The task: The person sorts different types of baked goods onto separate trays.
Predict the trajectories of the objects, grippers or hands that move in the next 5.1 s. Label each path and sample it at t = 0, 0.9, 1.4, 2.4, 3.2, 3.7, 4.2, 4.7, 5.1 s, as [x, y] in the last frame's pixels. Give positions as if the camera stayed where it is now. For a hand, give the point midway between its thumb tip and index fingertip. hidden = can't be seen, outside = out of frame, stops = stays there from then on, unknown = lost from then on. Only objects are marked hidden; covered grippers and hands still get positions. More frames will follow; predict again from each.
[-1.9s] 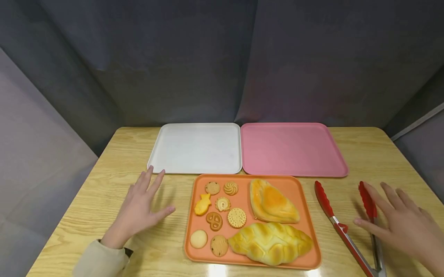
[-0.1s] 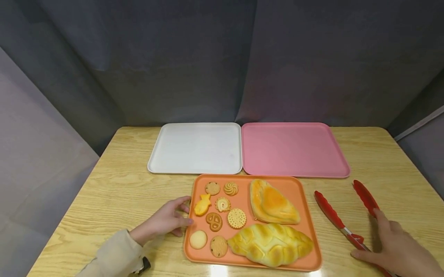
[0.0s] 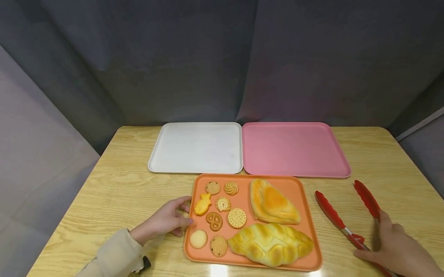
red-tipped metal tongs: [361, 228] [361, 220] [360, 215] [314, 214] [308, 210] [304, 209] [302, 210] [302, 206] [298, 196]
triangular golden pastry: [272, 202] [272, 202] [272, 202] [272, 202] [272, 199] [271, 198] [270, 197] [269, 193] [266, 184]

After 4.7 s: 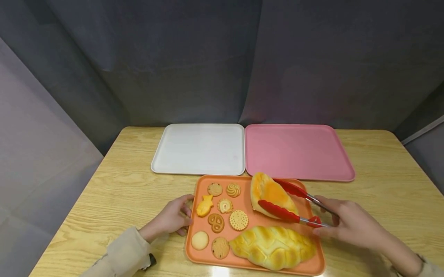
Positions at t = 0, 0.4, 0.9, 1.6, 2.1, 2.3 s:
red-tipped metal tongs: [305, 209] [300, 199] [291, 182] [276, 160] [265, 148] [261, 144]
triangular golden pastry: [271, 195] [268, 186] [260, 170] [247, 149] [240, 139] [236, 135]
right hand: [314, 212] [310, 204] [301, 187] [286, 168] [274, 151] [269, 148]

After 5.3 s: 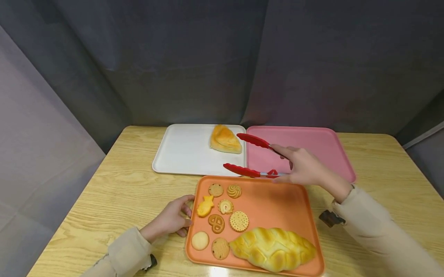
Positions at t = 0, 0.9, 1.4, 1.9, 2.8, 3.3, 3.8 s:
red-tipped metal tongs: [266, 161] [288, 182] [298, 196] [307, 215] [317, 245] stops
right hand: [276, 163] [299, 184] [309, 198] [317, 216] [324, 243] stops

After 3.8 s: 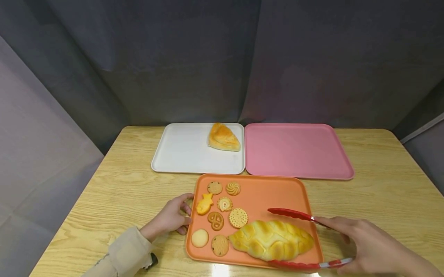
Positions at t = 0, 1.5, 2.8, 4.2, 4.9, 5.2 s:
red-tipped metal tongs: [316, 242] [313, 236] [290, 204] [255, 167] [232, 156] [225, 155]
long braided bread loaf: [271, 240] [271, 231] [255, 192] [226, 157] [207, 149] [202, 149]
right hand: [323, 240] [322, 235] [298, 206] [266, 170] [243, 159] [236, 157]

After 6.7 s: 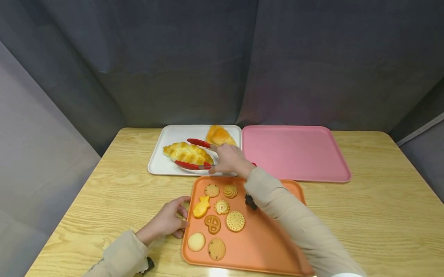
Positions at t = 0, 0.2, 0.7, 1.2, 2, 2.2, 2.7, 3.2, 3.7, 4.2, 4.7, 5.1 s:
red-tipped metal tongs: hidden [205, 155] [210, 157] [221, 164] [242, 181] [250, 187] [262, 202] [269, 214] [272, 222] [271, 224] [272, 223] [275, 219]
round dotted cracker: [235, 222] [235, 222] [235, 222] [235, 222] [235, 222] [235, 222] [235, 222] [235, 222] [235, 222] [235, 222] [237, 217] [239, 213]

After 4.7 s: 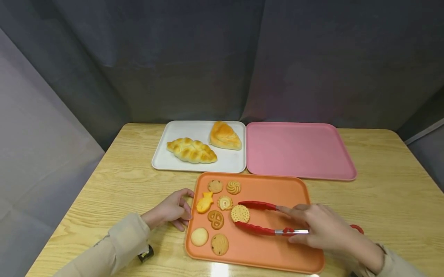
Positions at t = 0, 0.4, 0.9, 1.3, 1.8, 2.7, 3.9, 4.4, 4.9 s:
red-tipped metal tongs: [276, 220] [279, 217] [283, 209] [287, 202] [290, 192] [289, 172] [285, 150] [282, 144] [280, 143]
round dotted cracker: [240, 214] [243, 210] [246, 199] [250, 190] [255, 179] [259, 157] [261, 136] stops
right hand: [287, 221] [289, 219] [293, 212] [297, 204] [301, 195] [299, 176] [294, 152] [291, 147] [289, 146]

